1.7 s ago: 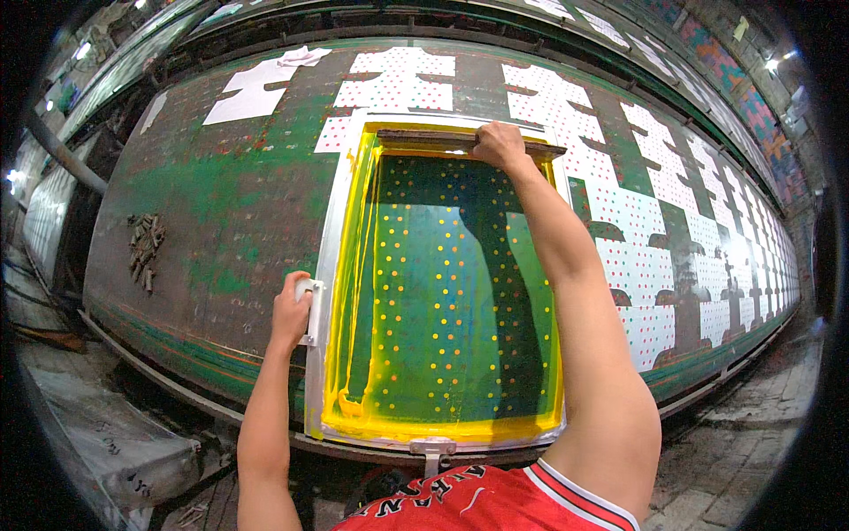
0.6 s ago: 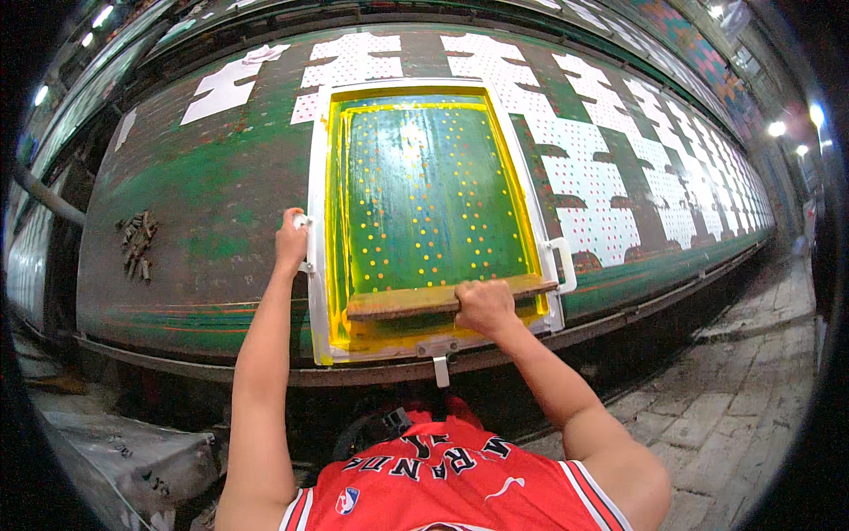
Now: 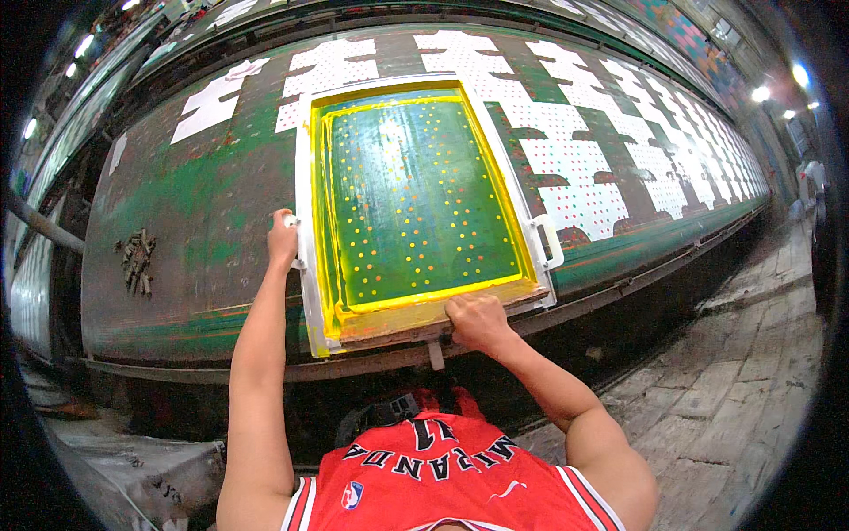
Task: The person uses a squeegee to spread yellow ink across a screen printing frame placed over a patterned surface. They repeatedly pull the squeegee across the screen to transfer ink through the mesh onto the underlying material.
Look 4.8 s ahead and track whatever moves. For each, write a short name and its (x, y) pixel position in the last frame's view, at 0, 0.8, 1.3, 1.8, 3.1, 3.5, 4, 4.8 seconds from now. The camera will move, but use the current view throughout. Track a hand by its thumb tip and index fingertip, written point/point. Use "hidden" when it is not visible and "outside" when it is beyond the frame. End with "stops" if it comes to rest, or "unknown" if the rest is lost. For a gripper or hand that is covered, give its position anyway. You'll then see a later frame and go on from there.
wooden squeegee: (440, 313) (437, 318) (437, 318) (437, 318) (435, 303) (432, 285) (427, 281) (431, 291)
left hand: (292, 226)/(288, 212) (284, 227)/(279, 212) (278, 231)/(270, 216) (277, 233)/(268, 219) (281, 228)/(273, 215) stops
right hand: (458, 324)/(459, 312) (547, 251)/(504, 254) (521, 183)/(534, 200) (507, 171)/(524, 181) (466, 292)/(468, 285) (461, 268)/(471, 264) (438, 272)/(458, 261) (430, 292)/(449, 276)

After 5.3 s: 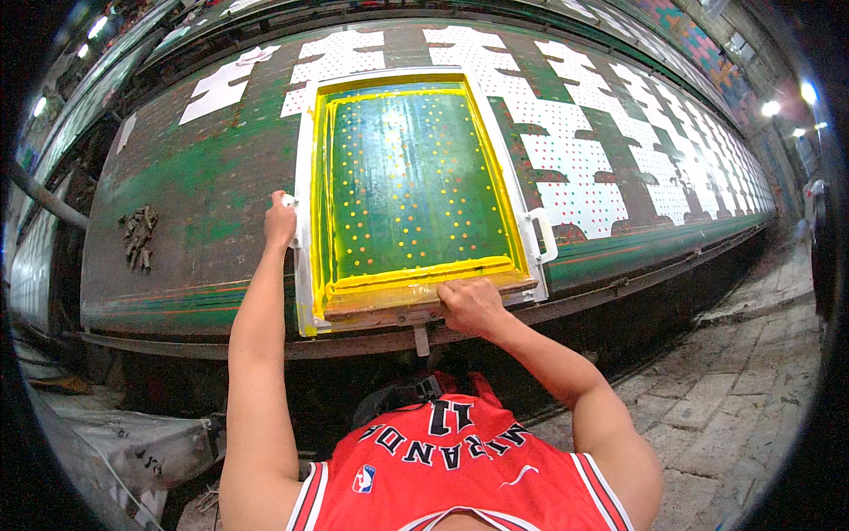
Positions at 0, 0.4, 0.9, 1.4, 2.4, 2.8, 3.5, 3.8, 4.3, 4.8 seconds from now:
screen printing frame with green mesh: (414, 189) (413, 192) (411, 190) (454, 172) (570, 170) (576, 170) (564, 178) stops
wooden squeegee: (431, 296) (430, 305) (638, 246) (638, 246) (638, 246) (638, 246) (638, 246) (629, 252) (630, 244) (610, 219)
left hand: (289, 205)/(282, 192) (289, 207)/(281, 193) (286, 215)/(281, 195) (314, 183)/(310, 162) (460, 184)/(450, 169) (473, 185)/(464, 169) (476, 187)/(467, 171) (474, 192)/(467, 172) stops
right hand: (449, 306)/(450, 295) (440, 331)/(452, 302) (536, 225)/(544, 229) (581, 205)/(581, 225) (647, 212)/(642, 224) (649, 211)/(645, 225) (641, 236)/(644, 220) (622, 284)/(613, 270) (612, 259)/(612, 249) (597, 238)/(600, 227)

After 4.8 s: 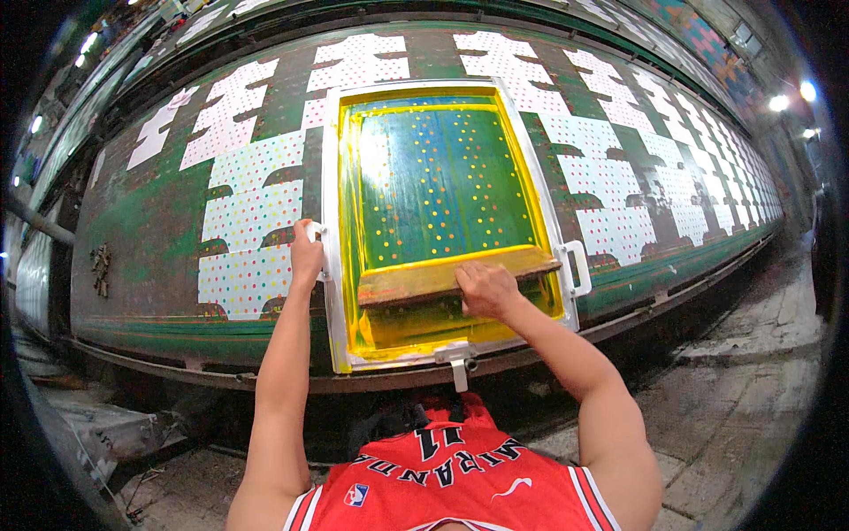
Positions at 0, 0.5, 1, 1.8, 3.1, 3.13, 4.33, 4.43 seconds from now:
screen printing frame with green mesh: (442, 210) (433, 206) (432, 208) (439, 212) (462, 214) (472, 206) (613, 194) (615, 195)
wooden squeegee: (459, 277) (432, 132) (429, 99) (456, 229) (476, 338) stops
left hand: (314, 245)/(308, 221) (310, 253)/(306, 229) (312, 256)/(304, 233) (309, 249)/(303, 228) (304, 220)/(301, 197) (307, 215)/(304, 192) (517, 213)/(509, 195) (520, 211)/(514, 193)
right hand: (465, 294)/(467, 280) (436, 146)/(440, 136) (435, 103)/(435, 98) (462, 241)/(464, 233) (582, 248)/(581, 271) (588, 244)/(587, 267) (680, 231)/(675, 247) (680, 231)/(676, 248)

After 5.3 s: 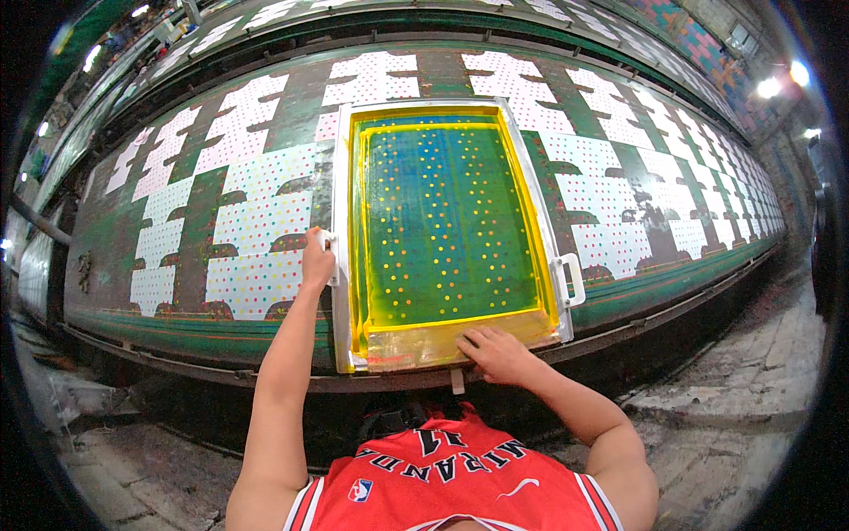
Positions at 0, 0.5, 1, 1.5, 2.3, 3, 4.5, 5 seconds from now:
screen printing frame with green mesh: (447, 226) (447, 228) (443, 226) (436, 220) (433, 220) (439, 222) (534, 206) (598, 210)
wooden squeegee: (459, 341) (464, 326) (445, 304) (428, 181) (435, 119) (454, 232) (532, 321) (532, 321)
left hand: (323, 252)/(318, 229) (327, 250)/(321, 227) (330, 235)/(322, 229) (324, 238)/(318, 234) (324, 246)/(314, 240) (325, 245)/(314, 234) (383, 211)/(377, 187) (496, 230)/(484, 210)
right hand: (478, 363)/(462, 341) (473, 335)/(472, 326) (443, 318)/(448, 309) (419, 183)/(423, 179) (437, 120)/(441, 115) (457, 240)/(460, 230) (634, 240)/(626, 269) (671, 243)/(662, 265)

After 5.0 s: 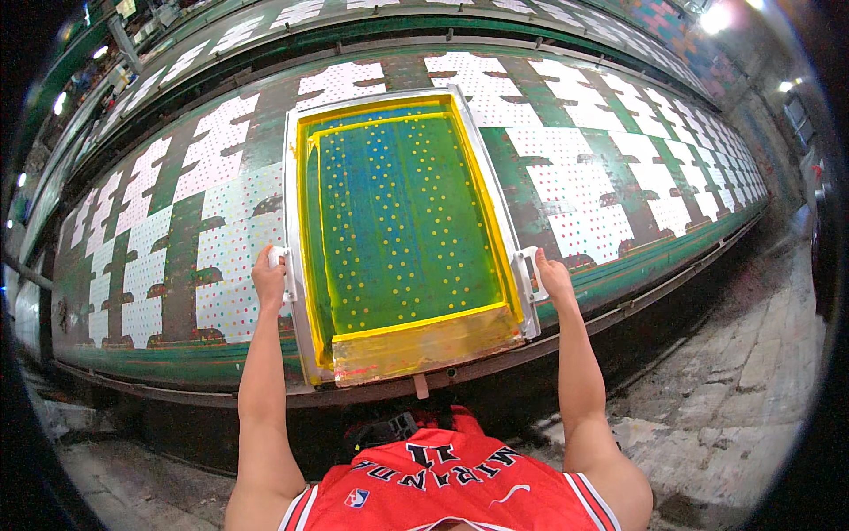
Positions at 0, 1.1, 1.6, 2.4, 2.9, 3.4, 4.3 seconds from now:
screen printing frame with green mesh: (401, 226) (417, 227) (416, 229) (415, 235) (409, 227) stops
wooden squeegee: (427, 345) (441, 339) (444, 329) (448, 339) (435, 252) (406, 142) (408, 153)
left hand: (283, 267)/(273, 248) (302, 266)/(293, 249) (305, 266)/(296, 248) (305, 263)/(299, 248) (304, 268)/(295, 253) (300, 277)/(293, 259) (298, 280)/(290, 260)
right hand: (539, 249)/(536, 277) (477, 369)/(453, 348) (473, 342)/(455, 328) (463, 350)/(460, 341) (442, 258)/(439, 249) (409, 143)/(408, 138) (408, 151)/(405, 146)

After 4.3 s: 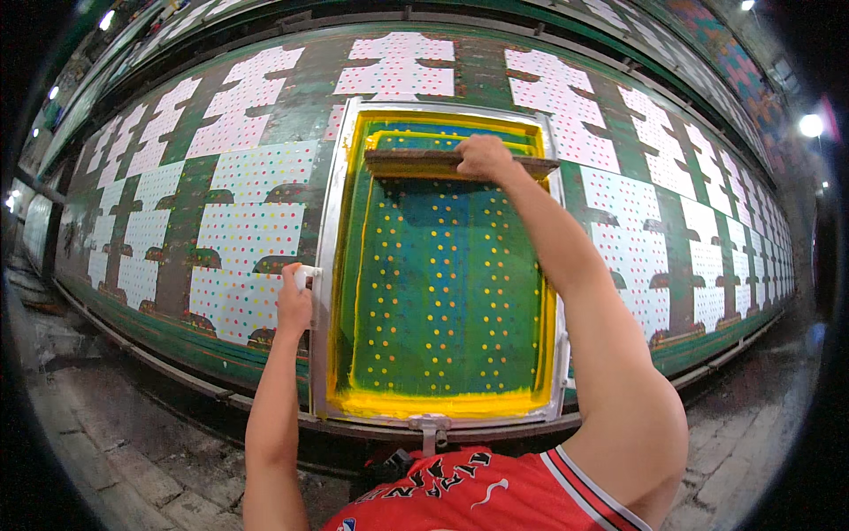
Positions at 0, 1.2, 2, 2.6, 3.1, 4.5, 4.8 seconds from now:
screen printing frame with green mesh: (444, 259) (453, 272) (447, 257) (465, 278) (466, 272) (644, 276) (637, 278)
wooden squeegee: (462, 165) (446, 382) (628, 382) stops
left hand: (303, 291)/(297, 266) (305, 270)/(301, 247) (291, 273)/(285, 245) (297, 276)/(289, 250) (291, 266)/(285, 257) (523, 288)/(514, 278) (520, 287)/(510, 277)
right hand: (463, 167)/(461, 158) (424, 439)/(445, 413) (629, 367)/(586, 364) (582, 336)/(580, 340) (572, 334)/(566, 346) (686, 320)/(678, 327) (682, 319)/(675, 325)

